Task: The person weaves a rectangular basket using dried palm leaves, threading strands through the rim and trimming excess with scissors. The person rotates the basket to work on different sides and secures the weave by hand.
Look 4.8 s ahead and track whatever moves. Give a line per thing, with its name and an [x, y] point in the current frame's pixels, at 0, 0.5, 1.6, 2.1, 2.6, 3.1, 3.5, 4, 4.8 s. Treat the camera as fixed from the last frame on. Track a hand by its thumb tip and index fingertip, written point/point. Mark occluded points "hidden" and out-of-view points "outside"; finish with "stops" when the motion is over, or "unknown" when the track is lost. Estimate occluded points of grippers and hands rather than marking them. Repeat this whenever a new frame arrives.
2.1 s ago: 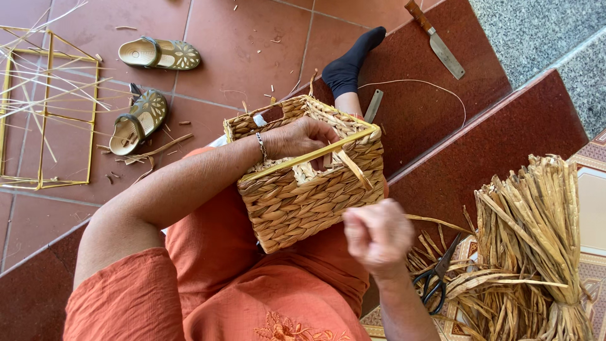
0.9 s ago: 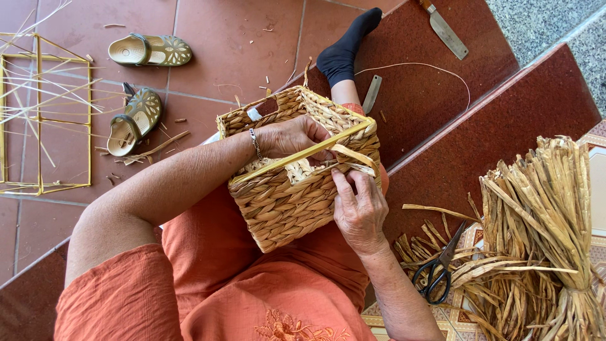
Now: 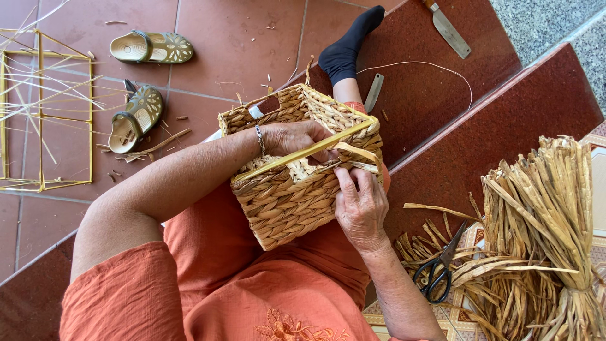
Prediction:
rectangular woven basket with yellow rim: [301, 167] [301, 166] [304, 167] [301, 166] [299, 167] [287, 165] [286, 154] [299, 161] [301, 168]
single dried leaf strand: [361, 154] [363, 151] [333, 187] [323, 196] [316, 210] [307, 223] [301, 231] [315, 230] [316, 121]
left hand: [332, 161]/[335, 163] [333, 155]/[345, 146] [319, 165]/[329, 143] [322, 166]/[330, 141] [321, 165]/[325, 145] [299, 202]/[325, 177] [300, 214]/[317, 191] [301, 233]/[320, 208] [312, 103]/[308, 102]
right hand: [346, 185]/[339, 166] [338, 177]/[344, 170] [348, 207]/[340, 206] [318, 217]/[319, 224] [305, 240]/[309, 249] [305, 266]/[307, 268] [341, 170]/[333, 152] [346, 168]/[345, 152] [349, 171]/[329, 158]

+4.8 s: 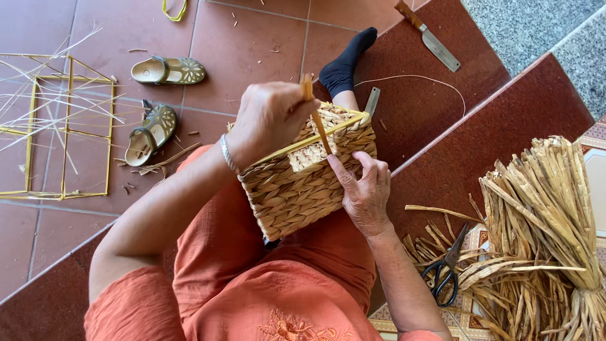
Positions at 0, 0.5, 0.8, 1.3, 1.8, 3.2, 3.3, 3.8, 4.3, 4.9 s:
single dried leaf strand: [318, 121] [325, 91] [330, 104] [309, 122] [317, 130] [329, 143] [330, 144] [328, 142] [330, 186] [325, 211]
left hand: [314, 105]/[310, 104] [318, 151]/[330, 136] [334, 148]/[341, 148] [305, 107]/[302, 96] [296, 112]/[296, 107] [327, 164]/[327, 163] [327, 165]/[327, 164] [328, 157]/[328, 156] [329, 159]/[333, 159] [324, 149]/[329, 160]
right hand: [351, 171]/[331, 157] [350, 170]/[332, 149] [349, 168]/[330, 151] [348, 181]/[331, 163] [342, 179]/[327, 164] [343, 182]/[329, 169] [344, 184]/[331, 169] [326, 171]/[334, 167] [344, 214]/[349, 218] [329, 264]/[341, 265]

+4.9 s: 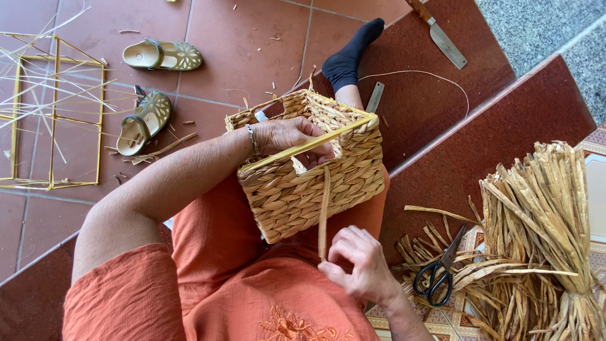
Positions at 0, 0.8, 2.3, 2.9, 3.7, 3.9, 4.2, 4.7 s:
single dried leaf strand: [325, 210] [341, 215] [333, 114] [309, 134] [322, 140] [323, 141] stops
left hand: [326, 147]/[330, 158] [315, 180]/[321, 160] [315, 152]/[326, 137] [306, 110]/[306, 106] [317, 136]/[317, 142] [321, 151]/[321, 151] [321, 163]/[322, 157] [322, 160]/[329, 156]
right hand: [327, 265]/[339, 265] [340, 197]/[341, 204] [325, 171]/[327, 152] [333, 185]/[333, 166] [336, 190]/[328, 169] stops

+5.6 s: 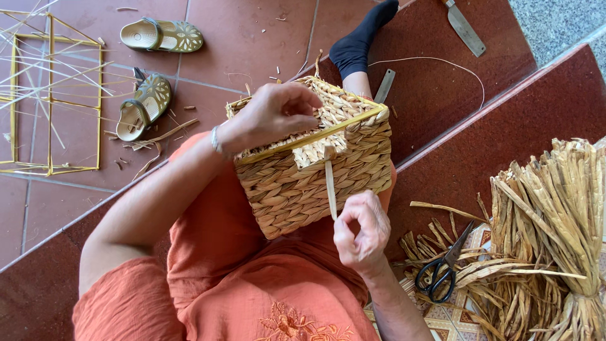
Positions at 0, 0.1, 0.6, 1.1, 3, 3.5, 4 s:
rectangular woven basket with yellow rim: [311, 156] [311, 156] [308, 154] [309, 155] [316, 124] stops
single dried leaf strand: [330, 188] [328, 194] [317, 204] [308, 202] [329, 109] [336, 109] [335, 116]
left hand: [314, 123]/[318, 106] [303, 141]/[309, 130] [305, 225]/[324, 207] [311, 212]/[316, 198] [333, 113]/[337, 92] [337, 105]/[336, 98] [339, 120]/[344, 113]
right hand: [343, 219]/[346, 223] [339, 234]/[343, 236] [343, 167]/[340, 154] [339, 167]/[331, 151] unknown

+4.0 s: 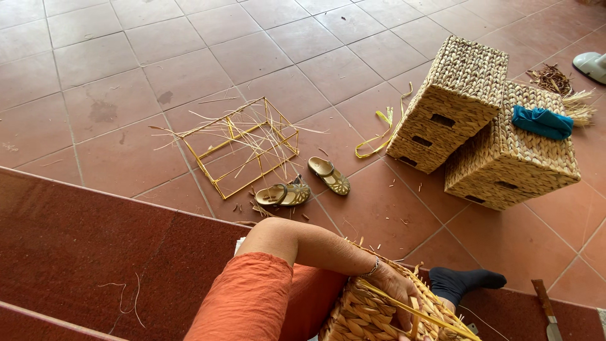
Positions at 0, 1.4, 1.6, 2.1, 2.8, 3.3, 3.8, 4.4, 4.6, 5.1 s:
rectangular woven basket with yellow rim: [390, 308] [386, 330] [387, 329] [386, 328] [392, 320] [391, 322] [388, 330] [382, 329] [388, 327] [386, 328]
single dried leaf strand: [415, 317] [392, 328] [393, 327] [395, 337] outside outside [408, 302] [382, 321] [387, 307] [382, 322]
left hand: [418, 323]/[422, 323] [384, 340]/outside [383, 337]/[389, 340] [388, 334]/[395, 336] outside outside [413, 288]/[410, 294] [388, 316]/[386, 319] [391, 304]/[396, 300] [377, 308]/[386, 306]

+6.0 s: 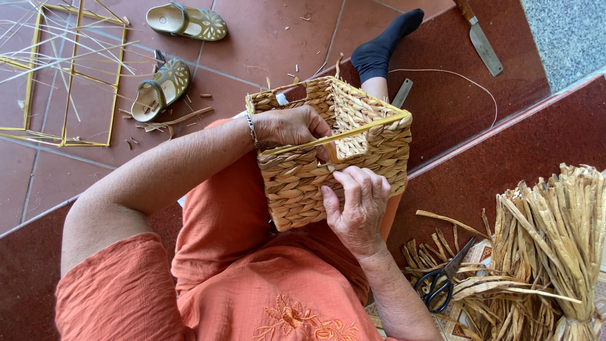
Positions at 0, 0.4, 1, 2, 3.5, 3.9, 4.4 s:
single dried leaf strand: [330, 152] [330, 164] [327, 187] [320, 129] [327, 154] stops
left hand: [327, 160]/[335, 155] [323, 151]/[341, 140] [316, 217]/[329, 201] [308, 120]/[318, 113] [316, 144]/[324, 140] [322, 147]/[328, 145] [325, 156]/[329, 155]
right hand: [324, 184]/[337, 171] [332, 176]/[338, 173] [331, 215]/[335, 213] [330, 176]/[330, 155] [322, 185]/[325, 169] [320, 190]/[324, 170] [322, 191]/[327, 174]

